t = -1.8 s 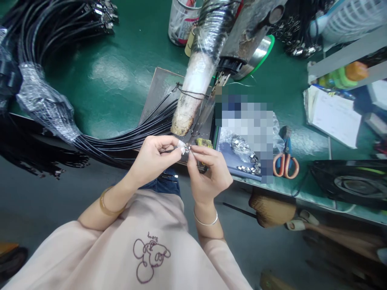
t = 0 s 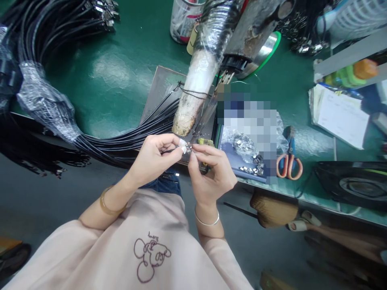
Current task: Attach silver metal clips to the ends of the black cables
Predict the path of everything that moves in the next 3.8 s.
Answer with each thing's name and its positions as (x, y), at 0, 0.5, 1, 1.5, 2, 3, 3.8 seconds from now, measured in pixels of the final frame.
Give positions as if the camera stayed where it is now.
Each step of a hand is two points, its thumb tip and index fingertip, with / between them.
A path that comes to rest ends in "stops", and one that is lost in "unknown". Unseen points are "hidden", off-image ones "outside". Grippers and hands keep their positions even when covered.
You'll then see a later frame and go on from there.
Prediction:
right hand: (191, 154)/(192, 157) (191, 156)/(191, 160) (220, 166)/(228, 161) (193, 155)/(193, 160) (190, 157)/(192, 162) stops

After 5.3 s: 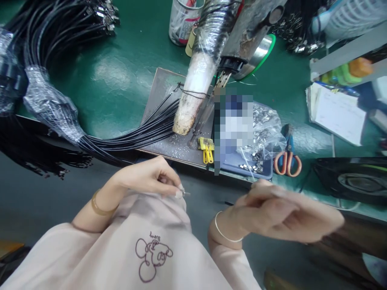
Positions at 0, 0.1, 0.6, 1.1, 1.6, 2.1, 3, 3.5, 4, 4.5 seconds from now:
black cable: (121, 162) (120, 163) (171, 166) (168, 161) (170, 161) (169, 162) (169, 170) (165, 159) (170, 155) (169, 152)
silver metal clip: hidden hidden (229, 149) (192, 155) (192, 156) (193, 157) (191, 167) (186, 159) (189, 155) (190, 150)
thin solder wire: hidden (238, 127) (225, 130) (213, 132) (212, 134) (212, 134) (208, 133) (222, 132) (223, 165) hidden
left hand: (181, 194)/(179, 199) (180, 202)/(173, 208) (190, 174)/(185, 173) (181, 160)/(178, 165) (179, 160)/(177, 168) (179, 161)/(177, 169) (182, 167)/(186, 174) (186, 162)/(187, 165) (189, 159)/(189, 160) (187, 153)/(189, 154)

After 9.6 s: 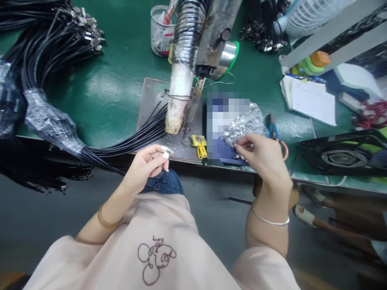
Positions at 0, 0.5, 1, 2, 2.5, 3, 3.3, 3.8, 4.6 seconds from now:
black cable: (121, 171) (124, 171) (129, 171) (168, 168) (159, 161) (162, 158) (164, 152) (165, 150) (165, 148)
silver metal clip: hidden hidden hidden (186, 160) (178, 156) (181, 151) (182, 148) (182, 147) (182, 145)
left hand: (173, 157)/(168, 155) (180, 160)/(177, 156) (178, 161)/(185, 158) (182, 162)/(183, 168) (179, 160)/(175, 160) (180, 156)/(179, 159) (180, 152)/(179, 157) (180, 150)/(180, 155) (181, 146)/(181, 149)

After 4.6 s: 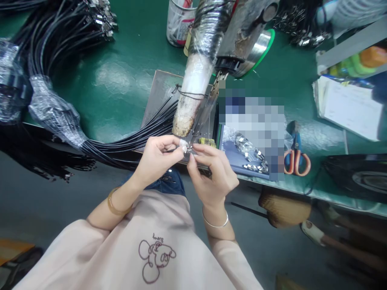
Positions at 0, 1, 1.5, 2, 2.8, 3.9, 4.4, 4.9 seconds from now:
black cable: (170, 150) (171, 151) (172, 152) (172, 153) (175, 168) (167, 163) (173, 164) (173, 165)
silver metal clip: (189, 149) (190, 150) (190, 150) (189, 151) (190, 165) (187, 159) (195, 158) (194, 159)
thin solder wire: hidden hidden hidden hidden (213, 143) hidden (214, 129) (215, 130)
left hand: (187, 151)/(187, 153) (187, 152)/(186, 155) (186, 151)/(187, 156) (186, 152)/(186, 156) (184, 168)/(183, 174) (183, 163)/(180, 167) (185, 163)/(179, 170) (183, 163)/(178, 172)
right hand: (191, 154)/(189, 161) (194, 155)/(194, 160) (194, 156)/(195, 163) (193, 157)/(193, 164) (192, 166)/(190, 173) (207, 166)/(207, 168) (198, 159)/(191, 167) (197, 160)/(191, 170)

